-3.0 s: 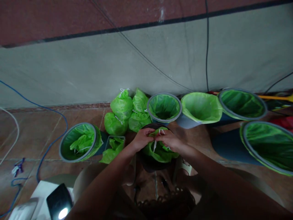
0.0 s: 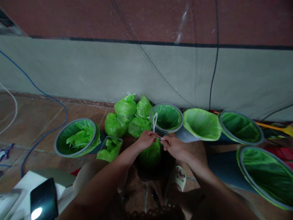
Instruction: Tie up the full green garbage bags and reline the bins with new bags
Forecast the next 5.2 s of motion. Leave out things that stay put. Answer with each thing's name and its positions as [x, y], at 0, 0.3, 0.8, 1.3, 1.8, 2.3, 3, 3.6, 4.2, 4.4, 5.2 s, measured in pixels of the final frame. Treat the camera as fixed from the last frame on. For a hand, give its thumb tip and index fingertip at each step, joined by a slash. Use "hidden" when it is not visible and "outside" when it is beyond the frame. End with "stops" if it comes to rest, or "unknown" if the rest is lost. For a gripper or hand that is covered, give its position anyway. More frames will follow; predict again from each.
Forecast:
left hand: [157, 134]/[159, 141] [157, 139]/[161, 142] [157, 137]/[162, 138] [161, 136]/[165, 137] [161, 134]/[162, 136] [158, 134]/[160, 138] [160, 135]/[162, 137] [154, 134]/[153, 139] [158, 130]/[156, 139] unknown
right hand: [160, 141]/[162, 145] [162, 142]/[163, 148] [157, 141]/[159, 145] [161, 135]/[160, 136] [166, 134]/[164, 135] [182, 132]/[180, 130] [161, 133]/[161, 135] [160, 135]/[161, 137] [159, 139]/[156, 139] [159, 140]/[155, 139] [161, 136]/[160, 137]

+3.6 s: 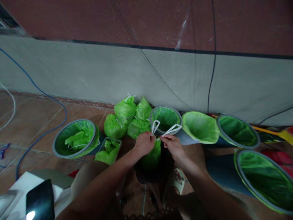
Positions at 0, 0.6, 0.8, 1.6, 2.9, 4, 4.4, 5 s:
left hand: [153, 136]/[153, 141] [158, 132]/[156, 141] unknown
right hand: [159, 137]/[160, 139] [158, 141]/[156, 141] [158, 142]/[154, 141] [160, 138]/[160, 139] [159, 141]/[156, 141] [159, 139]/[159, 142] [166, 138]/[165, 136] [159, 158]/[155, 143]

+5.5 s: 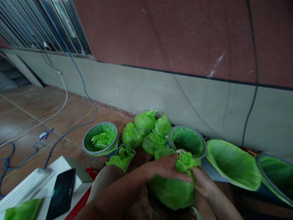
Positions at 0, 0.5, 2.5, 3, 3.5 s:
full green drawstring garbage bag: [174, 182] [175, 179] [134, 130] [132, 134] [132, 134]
empty green garbage bag: [119, 160] [119, 160] [119, 160] [117, 162] [174, 160]
right hand: [182, 166]/[179, 166] [185, 177]/[190, 150] [137, 132]/[140, 128] [123, 156]/[122, 158] [178, 134]/[177, 133]

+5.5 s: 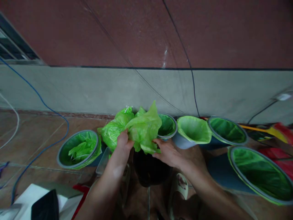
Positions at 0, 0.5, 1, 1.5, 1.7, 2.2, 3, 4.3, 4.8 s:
empty green garbage bag: [144, 128] [138, 127] [150, 136] [155, 134] [157, 135] [149, 132] [149, 127] [166, 127] [176, 123]
right hand: [154, 155]/[151, 144] [176, 131]/[172, 130] [187, 127]/[181, 123] [169, 131]/[164, 129] [171, 130]/[165, 129] [172, 128]/[169, 127] [171, 127]/[176, 122] [210, 117]/[212, 117] [229, 124]/[229, 120]

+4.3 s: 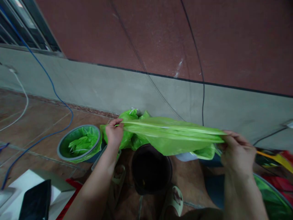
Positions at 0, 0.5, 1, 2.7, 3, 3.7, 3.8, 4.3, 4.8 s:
empty green garbage bag: [173, 136] [184, 134] [253, 137] [134, 206] [121, 205] outside outside [147, 205] outside
left hand: [123, 123]/[124, 120] [132, 126]/[132, 125] [142, 122]/[143, 121] unknown
right hand: [220, 133]/[222, 133] [242, 143]/[242, 139] outside outside/[180, 208] [164, 201]/[157, 199] [206, 199]/[202, 174] outside/[209, 179] [227, 216]/[215, 206] [240, 209]/[231, 197]

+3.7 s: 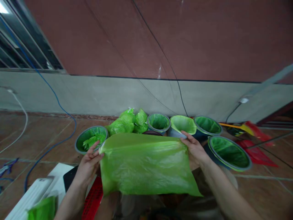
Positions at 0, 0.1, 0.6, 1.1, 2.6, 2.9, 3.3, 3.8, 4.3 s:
empty green garbage bag: [146, 165] [148, 159] [151, 148] [151, 148] [140, 134] [148, 140] [156, 148] [153, 145] [153, 140]
right hand: [180, 138]/[180, 132] [184, 141]/[181, 130] [192, 145]/[187, 144] [192, 135]/[192, 135] [158, 142]/[158, 139] [159, 140]/[158, 139] [160, 140]/[160, 139] [157, 139]/[161, 143] [158, 140]/[158, 142]

